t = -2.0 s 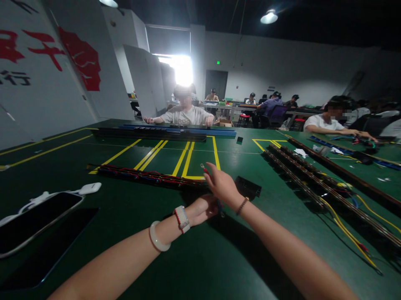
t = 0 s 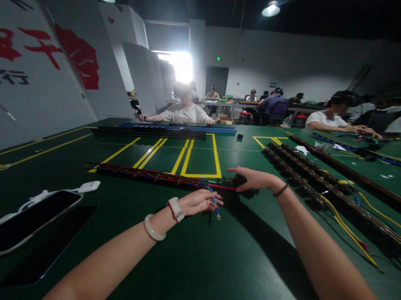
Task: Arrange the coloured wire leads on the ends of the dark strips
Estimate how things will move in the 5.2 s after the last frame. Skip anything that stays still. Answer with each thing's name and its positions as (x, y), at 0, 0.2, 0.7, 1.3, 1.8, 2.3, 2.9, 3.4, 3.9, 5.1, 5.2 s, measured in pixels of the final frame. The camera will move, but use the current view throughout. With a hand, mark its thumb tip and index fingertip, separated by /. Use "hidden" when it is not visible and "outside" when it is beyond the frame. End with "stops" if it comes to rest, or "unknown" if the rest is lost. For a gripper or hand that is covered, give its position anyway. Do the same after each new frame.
dark strip with red and blue leads: (154, 177) (154, 176) (154, 176) (154, 176) (154, 176) (153, 176) (152, 176) (155, 176) (155, 177) (157, 173) (161, 171)
left hand: (218, 193)/(221, 198) (218, 194)/(222, 196) (220, 194)/(218, 196) (219, 194)/(222, 197) (219, 194)/(220, 199) (218, 194)/(221, 197) (219, 195)/(220, 197) (219, 194)/(220, 196) (217, 196)/(211, 204) (195, 173)/(195, 181) (197, 175)/(197, 183)
right hand: (237, 190)/(227, 171) (236, 205)/(224, 176) (222, 220)/(213, 181) (226, 187)/(223, 184) (226, 179)/(225, 180) (223, 197)/(215, 190) (210, 170)/(212, 176) (212, 178)/(211, 176) (221, 189)/(219, 186) (200, 176)/(213, 171) (203, 172)/(216, 167)

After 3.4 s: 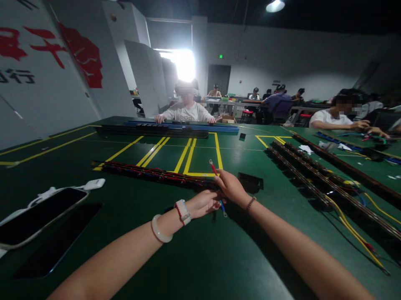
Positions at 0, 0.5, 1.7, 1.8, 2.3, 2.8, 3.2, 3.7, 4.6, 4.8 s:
dark strip with red and blue leads: (158, 175) (157, 176) (161, 172) (165, 169) (180, 153) (183, 148) stops
dark strip with yellow leads: (300, 178) (300, 178) (300, 178) (300, 178) (300, 178) (300, 178) (297, 178) (298, 173) (202, 183) (203, 183)
left hand: (221, 193)/(223, 195) (219, 195)/(213, 203) (197, 172)/(198, 180) (199, 174)/(199, 182) (202, 176)/(200, 184) (203, 177)/(200, 185) (203, 177)/(201, 185) (203, 178)/(201, 186) (210, 194)/(216, 178) (210, 194)/(215, 179)
right hand: (215, 177)/(213, 175) (224, 189)/(221, 185) (203, 175)/(216, 170) (205, 171)/(218, 166) (212, 154)/(222, 152) (222, 158)/(223, 149) (287, 173)/(298, 169) (291, 167)/(302, 167) (211, 187)/(215, 182) (213, 187)/(214, 182)

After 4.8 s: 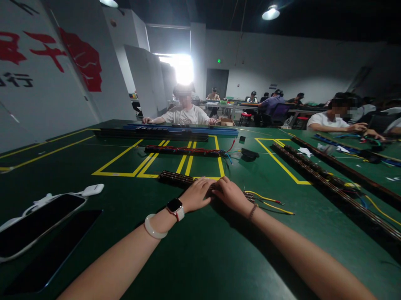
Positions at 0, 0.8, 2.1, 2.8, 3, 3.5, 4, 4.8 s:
dark strip with yellow leads: (206, 187) (190, 187) (164, 185) stops
left hand: (212, 199)/(217, 183) (195, 194)/(202, 181) (216, 196)/(225, 203) (213, 195)/(219, 198) (213, 193)/(220, 197) (214, 195)/(217, 200) (214, 202)/(213, 212) (221, 200)/(215, 219)
right hand: (215, 191)/(216, 186) (244, 190)/(242, 191) (220, 199)/(214, 197) (220, 208)/(222, 203) (225, 206)/(223, 207) (226, 194)/(222, 193) (224, 197)/(218, 193) (216, 204)/(214, 194)

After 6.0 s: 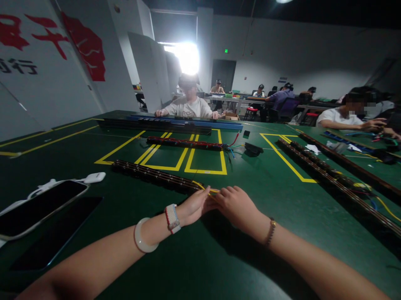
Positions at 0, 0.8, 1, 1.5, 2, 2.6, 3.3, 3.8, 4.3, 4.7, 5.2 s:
left hand: (212, 187)/(218, 192) (214, 190)/(218, 194) (214, 192)/(217, 198) (216, 195)/(209, 214) (218, 193)/(210, 216) (213, 187)/(219, 194) (212, 187)/(218, 192) (213, 187)/(218, 193) (215, 193)/(215, 199) (216, 194)/(212, 206) (221, 200)/(214, 216)
right hand: (219, 203)/(218, 200) (222, 193)/(216, 188) (222, 191)/(216, 187) (220, 190)/(215, 185) (215, 197)/(216, 188) (220, 194)/(218, 195) (217, 208)/(215, 201) (227, 187)/(220, 179) (225, 191)/(216, 185) (225, 188)/(216, 184) (217, 192)/(215, 180)

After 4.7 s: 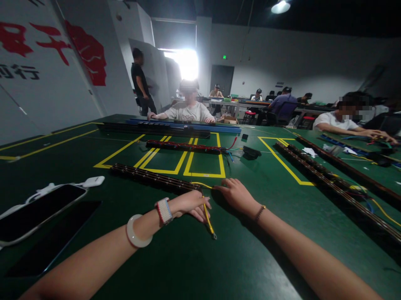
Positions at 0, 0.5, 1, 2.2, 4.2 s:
left hand: (214, 198)/(211, 209) (219, 203)/(212, 219) (216, 198)/(219, 211) (210, 190)/(217, 194) (217, 197)/(214, 214)
right hand: (223, 191)/(215, 187) (216, 195)/(214, 183) (213, 198)/(212, 196) (219, 207)/(212, 201) (216, 197)/(214, 185)

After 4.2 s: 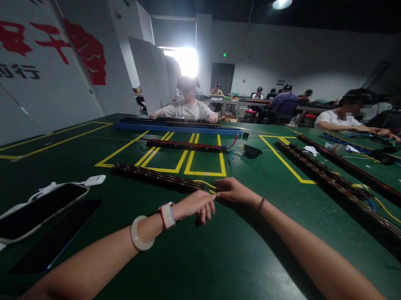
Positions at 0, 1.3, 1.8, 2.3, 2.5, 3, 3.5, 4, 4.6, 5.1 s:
left hand: (217, 196)/(214, 213) (212, 191)/(215, 196) (210, 187)/(216, 192) (214, 193)/(215, 196) (215, 195)/(214, 199) (217, 198)/(208, 209) (217, 195)/(211, 208) (212, 191)/(216, 196) (210, 189)/(210, 193) (210, 187)/(214, 193)
right hand: (217, 196)/(215, 184) (215, 204)/(219, 200) (225, 191)/(219, 187) (221, 192)/(216, 187) (223, 190)/(216, 185) (219, 190)/(213, 184) (215, 195)/(215, 187) (216, 191)/(213, 192) (209, 202)/(210, 199) (221, 198)/(216, 196)

